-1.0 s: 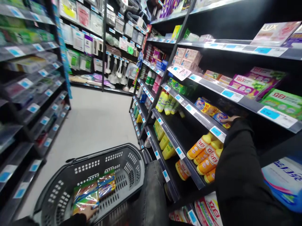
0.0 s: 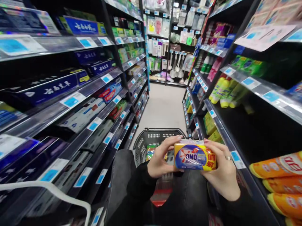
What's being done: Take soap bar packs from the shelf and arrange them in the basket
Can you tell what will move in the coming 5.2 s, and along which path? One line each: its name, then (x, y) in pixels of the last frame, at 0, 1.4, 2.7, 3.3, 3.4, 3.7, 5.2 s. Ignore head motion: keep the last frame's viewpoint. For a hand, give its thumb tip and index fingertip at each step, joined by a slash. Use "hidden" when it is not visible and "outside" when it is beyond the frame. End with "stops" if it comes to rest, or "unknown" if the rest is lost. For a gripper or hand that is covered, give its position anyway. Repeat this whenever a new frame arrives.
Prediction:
yellow and blue OMO soap pack: (195, 157) (178, 144) (174, 147) (173, 150) (173, 151) (174, 151) (172, 149)
left hand: (184, 175)/(180, 139) (171, 159)/(167, 135) (151, 169)/(147, 169) (152, 170)/(148, 171) (151, 169)/(147, 170) (152, 167)/(149, 168) (153, 155)/(150, 154)
right hand: (199, 159)/(204, 144) (184, 157)/(187, 133) (175, 147)/(180, 147) (174, 153)/(173, 154) (173, 154)/(173, 155) (173, 153)/(174, 156) (174, 150)/(173, 147)

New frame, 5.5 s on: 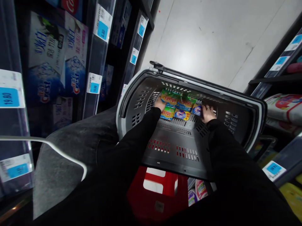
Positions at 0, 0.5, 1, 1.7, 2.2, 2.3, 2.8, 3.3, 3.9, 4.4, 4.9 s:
yellow and blue OMO soap pack: (199, 110) (199, 112) (201, 111) (199, 106) (199, 105) (198, 106) (200, 106) (199, 109) (199, 104) stops
left hand: (166, 102)/(161, 96) (167, 105)/(160, 97) (169, 108)/(159, 97) (183, 115)/(189, 106) (181, 114)/(187, 105) (180, 114)/(186, 106) (196, 104)/(199, 100) (186, 107)/(186, 96) (184, 107)/(185, 96) (183, 108)/(190, 98) (182, 109)/(186, 97)
right hand: (203, 118)/(202, 105) (202, 112)/(201, 107) (202, 116)/(205, 107) (204, 107)/(204, 103) (201, 108)/(203, 101) (199, 110)/(201, 99) (199, 111)/(202, 101) (201, 110)/(200, 104) (200, 109)/(201, 99) (200, 108)/(201, 98) (199, 103)/(199, 98)

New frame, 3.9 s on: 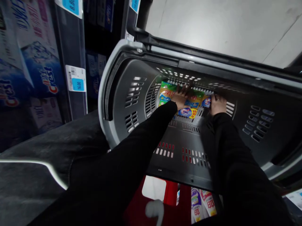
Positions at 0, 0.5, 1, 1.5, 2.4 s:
left hand: (190, 105)/(192, 91) (188, 106)/(198, 93) (187, 107)/(193, 93) (172, 97)/(170, 87) (177, 118)/(169, 101)
right hand: (209, 107)/(211, 95) (209, 106)/(211, 94) (209, 100)/(209, 94) (200, 104)/(200, 91) (190, 112)/(199, 111)

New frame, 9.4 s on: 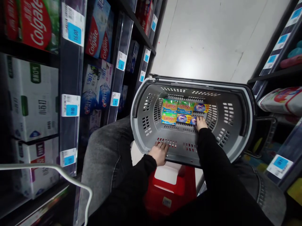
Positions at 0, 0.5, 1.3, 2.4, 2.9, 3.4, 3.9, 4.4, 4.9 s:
magenta soap bar pack: hidden hidden hidden hidden hidden hidden hidden outside (198, 116)
magenta soap bar pack: hidden hidden hidden hidden hidden hidden hidden outside (197, 121)
left hand: (166, 159)/(168, 145) (166, 159)/(168, 145) (161, 149)/(168, 140) unknown

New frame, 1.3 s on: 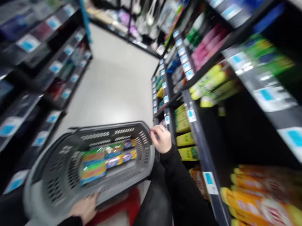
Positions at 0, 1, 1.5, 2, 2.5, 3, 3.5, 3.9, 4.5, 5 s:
magenta soap bar pack: hidden hidden hidden hidden hidden (131, 215) (127, 152) (128, 152) (129, 151) (131, 149)
magenta soap bar pack: hidden hidden hidden hidden hidden outside (129, 157) (131, 157) (131, 156) (134, 155)

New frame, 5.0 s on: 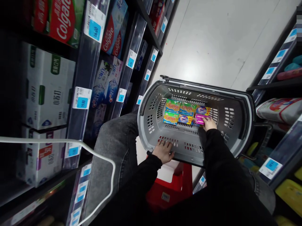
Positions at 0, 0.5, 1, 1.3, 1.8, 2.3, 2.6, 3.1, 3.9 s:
magenta soap bar pack: (200, 122) (181, 128) (181, 125) (182, 125) (183, 125) (180, 124) (184, 125) stops
right hand: (203, 125)/(201, 119) (185, 129)/(184, 127) (184, 124)/(183, 123) (181, 125)/(179, 123) (179, 124)/(177, 123) (180, 119)/(183, 117) (200, 116)/(210, 112) (197, 116)/(208, 116) (201, 121)/(201, 107)

